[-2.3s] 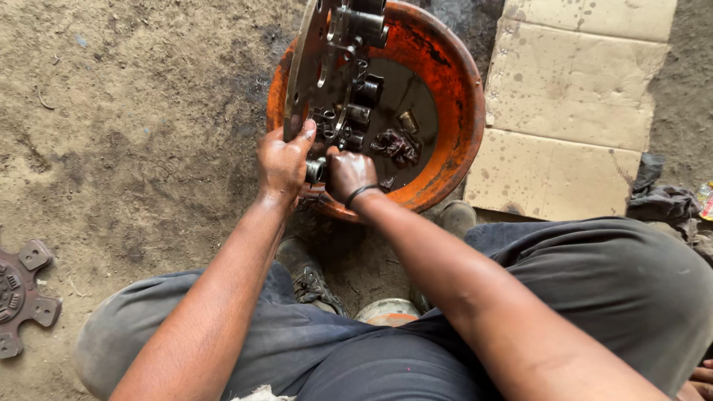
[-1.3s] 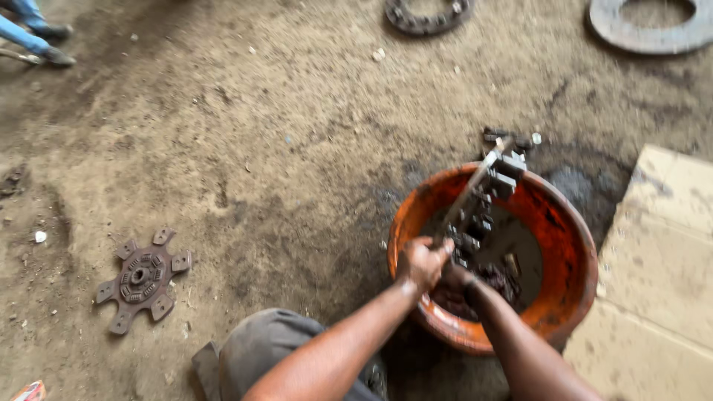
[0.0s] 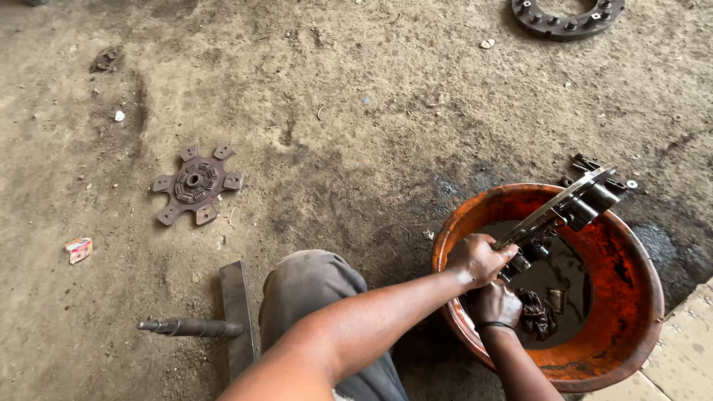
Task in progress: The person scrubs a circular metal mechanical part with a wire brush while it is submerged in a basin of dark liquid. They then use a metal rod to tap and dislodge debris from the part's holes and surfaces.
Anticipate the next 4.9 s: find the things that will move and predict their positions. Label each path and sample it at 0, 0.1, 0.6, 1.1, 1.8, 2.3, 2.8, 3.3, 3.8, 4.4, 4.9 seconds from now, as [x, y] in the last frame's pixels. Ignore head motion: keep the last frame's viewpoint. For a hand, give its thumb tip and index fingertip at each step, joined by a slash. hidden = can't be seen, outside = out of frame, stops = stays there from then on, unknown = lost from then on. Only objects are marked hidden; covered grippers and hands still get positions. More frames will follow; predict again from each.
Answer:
round metal clutch cover plate: [551, 217] [555, 217] [562, 226] [552, 226] [541, 232] [549, 228] [541, 234] [535, 239] [548, 242] [554, 245] [570, 244]
dark oily scrubbing wad: [536, 313] [536, 313] [536, 313] [536, 313] [536, 313] [536, 313] [536, 313] [536, 313] [515, 326] [550, 298] hidden
left hand: [515, 250]/[496, 252] [516, 251]/[498, 259] [519, 252]/[498, 247] [510, 250]/[501, 250] [502, 249]/[493, 256] [506, 247]/[492, 253] [504, 249]/[495, 249] [516, 244]/[515, 232] [523, 245]/[519, 248] [538, 236]/[536, 234] [544, 243]/[550, 240]
right hand: [475, 291]/[484, 294] [475, 291]/[485, 292] [480, 285]/[481, 286] [466, 289]/[472, 282] [459, 290]/[469, 284] [466, 285]/[473, 278] [465, 288]/[477, 281] [494, 313]/[510, 317] [503, 322]/[510, 331] [528, 297]/[524, 299] [513, 276]/[525, 262]

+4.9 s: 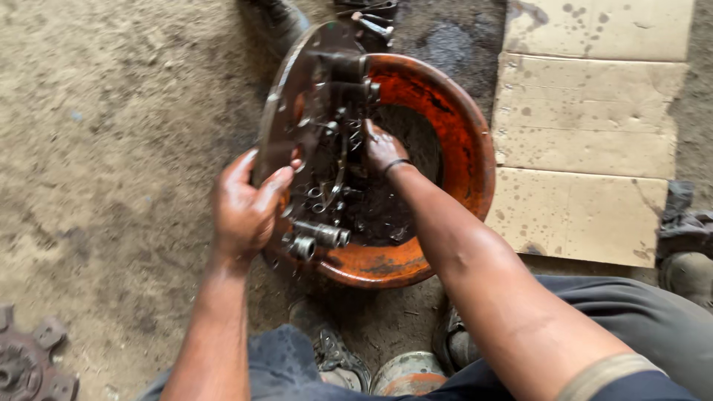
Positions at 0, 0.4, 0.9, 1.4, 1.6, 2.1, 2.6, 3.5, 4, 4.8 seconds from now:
round metal clutch cover plate: [312, 139] [308, 152] [322, 140] [318, 145] [316, 158] [293, 181] [288, 153] [281, 167] [287, 166] [299, 164]
dark oily scrubbing wad: hidden hidden hidden [375, 130] [368, 140] hidden hidden [348, 150] [356, 148] hidden
left hand: [288, 170]/[292, 157] [283, 173]/[287, 163] [300, 170]/[305, 160] [301, 173]/[305, 162] [296, 177]/[299, 162] [271, 182]/[270, 163] [275, 177]/[267, 152] [274, 189]/[273, 168] [274, 193]/[273, 172] [287, 191]/[286, 172]
right hand: [369, 144]/[366, 120] [361, 134]/[364, 129] [369, 149]/[372, 127] [362, 134]/[384, 143] [366, 145]/[378, 147] [386, 184]/[385, 174] [400, 181]/[406, 166] [360, 154]/[364, 127] [357, 144]/[358, 136] [372, 164]/[365, 143]

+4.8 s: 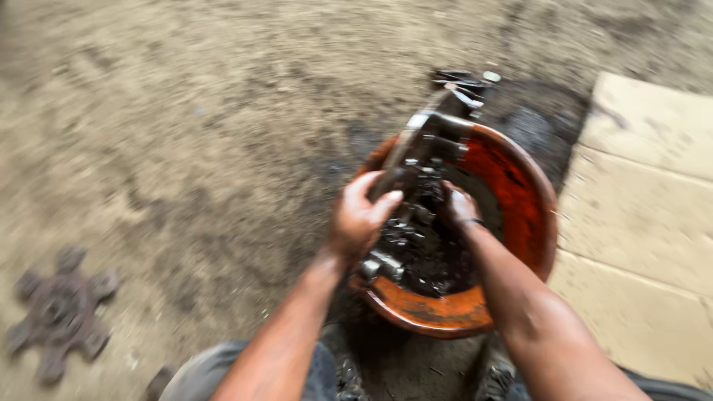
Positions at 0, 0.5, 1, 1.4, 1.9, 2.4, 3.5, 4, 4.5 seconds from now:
round metal clutch cover plate: [414, 178] [422, 191] [418, 195] [414, 202] [410, 198] [426, 183] [433, 189] [439, 179] [425, 190]
dark oily scrubbing wad: hidden hidden [435, 201] [443, 250] [462, 229] [442, 183] hidden [442, 186] hidden
left hand: [398, 197]/[399, 181] [405, 204]/[407, 191] [396, 199]/[400, 191] [396, 199]/[396, 186] [395, 197]/[398, 187] [407, 197]/[410, 184] [415, 199]/[418, 189] [418, 197]/[422, 184] [404, 200]/[406, 191]
right hand: [441, 204]/[440, 183] [429, 192]/[430, 198] [436, 216]/[447, 199] [444, 250]/[452, 245] [458, 232]/[462, 233] [442, 193]/[444, 188] [444, 188]/[448, 182] [437, 194]/[445, 187] [445, 195]/[435, 204]

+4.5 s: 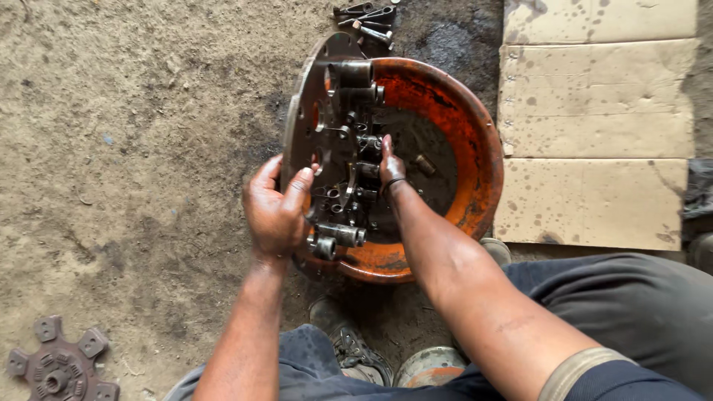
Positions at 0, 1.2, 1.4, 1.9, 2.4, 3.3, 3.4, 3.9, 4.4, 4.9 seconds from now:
round metal clutch cover plate: [329, 150] [317, 164] [308, 167] [316, 154] [327, 160] [320, 160] [327, 158] [327, 160] [324, 158] [332, 177]
left hand: [310, 170]/[311, 159] [291, 160]/[290, 142] [287, 173]/[285, 154] [292, 166]/[295, 156] [306, 173]/[307, 160] [299, 172]/[300, 159] [304, 171]/[305, 159] [310, 168]/[308, 155] [307, 163]/[307, 152] [319, 149]/[312, 129]
right hand: [384, 138]/[379, 149] [356, 155]/[362, 134] [366, 135]/[372, 140] [362, 187]/[358, 176] [372, 141]/[371, 136] [363, 169]/[360, 165] [367, 157]/[364, 153] [372, 139]/[377, 129] [372, 195]/[368, 194] [427, 164]/[433, 155]

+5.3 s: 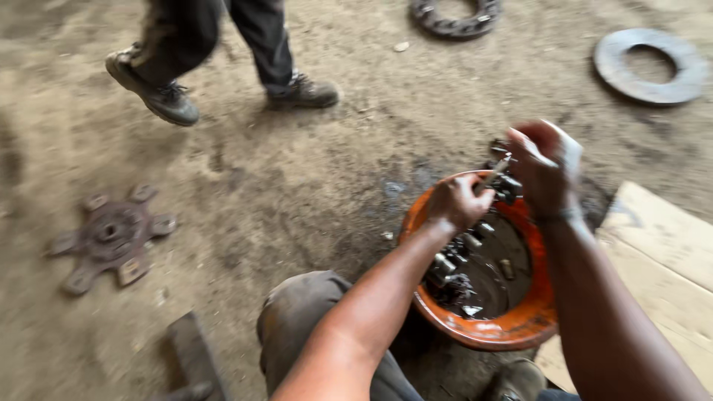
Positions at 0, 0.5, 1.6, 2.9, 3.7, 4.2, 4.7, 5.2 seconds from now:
round metal clutch cover plate: [474, 223] [443, 216] [460, 198] [457, 198] [449, 202] stops
large rusty hex bolt: hidden [384, 21] [488, 256] [473, 259] [532, 276] [514, 267] [545, 290] [540, 294]
small metal spring cup: hidden hidden hidden hidden hidden [328, 187] [281, 158] hidden
left hand: [491, 189]/[483, 183] [459, 191]/[450, 181] [457, 218]/[452, 212] [450, 206]/[451, 210] [446, 203]/[448, 204] [446, 203]/[444, 209] [448, 208]/[442, 211] [446, 206]/[449, 203]
right hand: [514, 133]/[509, 137] outside/[398, 2] [494, 239]/[483, 248] [481, 253]/[473, 249] [538, 266]/[527, 258] [514, 255]/[509, 255] [541, 273]/[530, 269] [542, 282]/[527, 277]

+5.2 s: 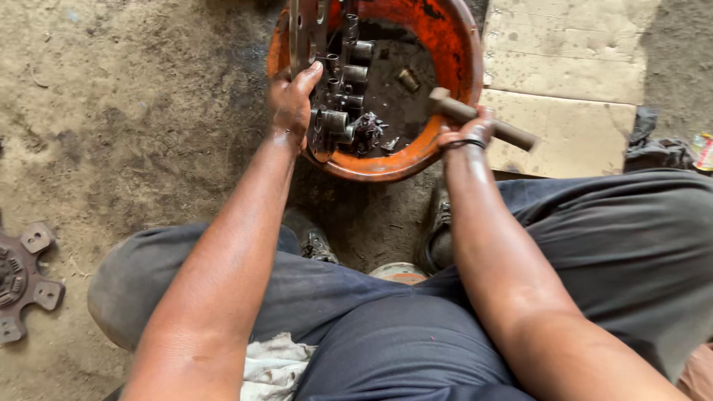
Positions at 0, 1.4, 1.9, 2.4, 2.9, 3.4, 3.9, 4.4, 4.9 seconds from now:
round metal clutch cover plate: [317, 61] [324, 66] [325, 68] [327, 67] [330, 64] [329, 66] [330, 66] [339, 66] [332, 65]
large rusty hex bolt: [482, 119] [405, 127] [404, 127] [401, 131] [395, 126] [391, 123] [391, 127] [410, 122] [480, 116]
left hand: [316, 68]/[321, 61] [329, 87]/[326, 70] [326, 84]/[327, 77] [332, 82]/[331, 76] [339, 75]/[334, 61] [335, 76]/[334, 65] [336, 85]/[331, 72] [348, 84]/[335, 63] [338, 82]/[329, 62]
right hand: [481, 105]/[465, 106] [399, 115]/[395, 116] [399, 111]/[396, 115] [398, 111]/[393, 114] [386, 115]/[383, 117] [380, 117]/[375, 119] [375, 112]/[376, 113] [406, 101]/[404, 104] [452, 98]/[452, 98]

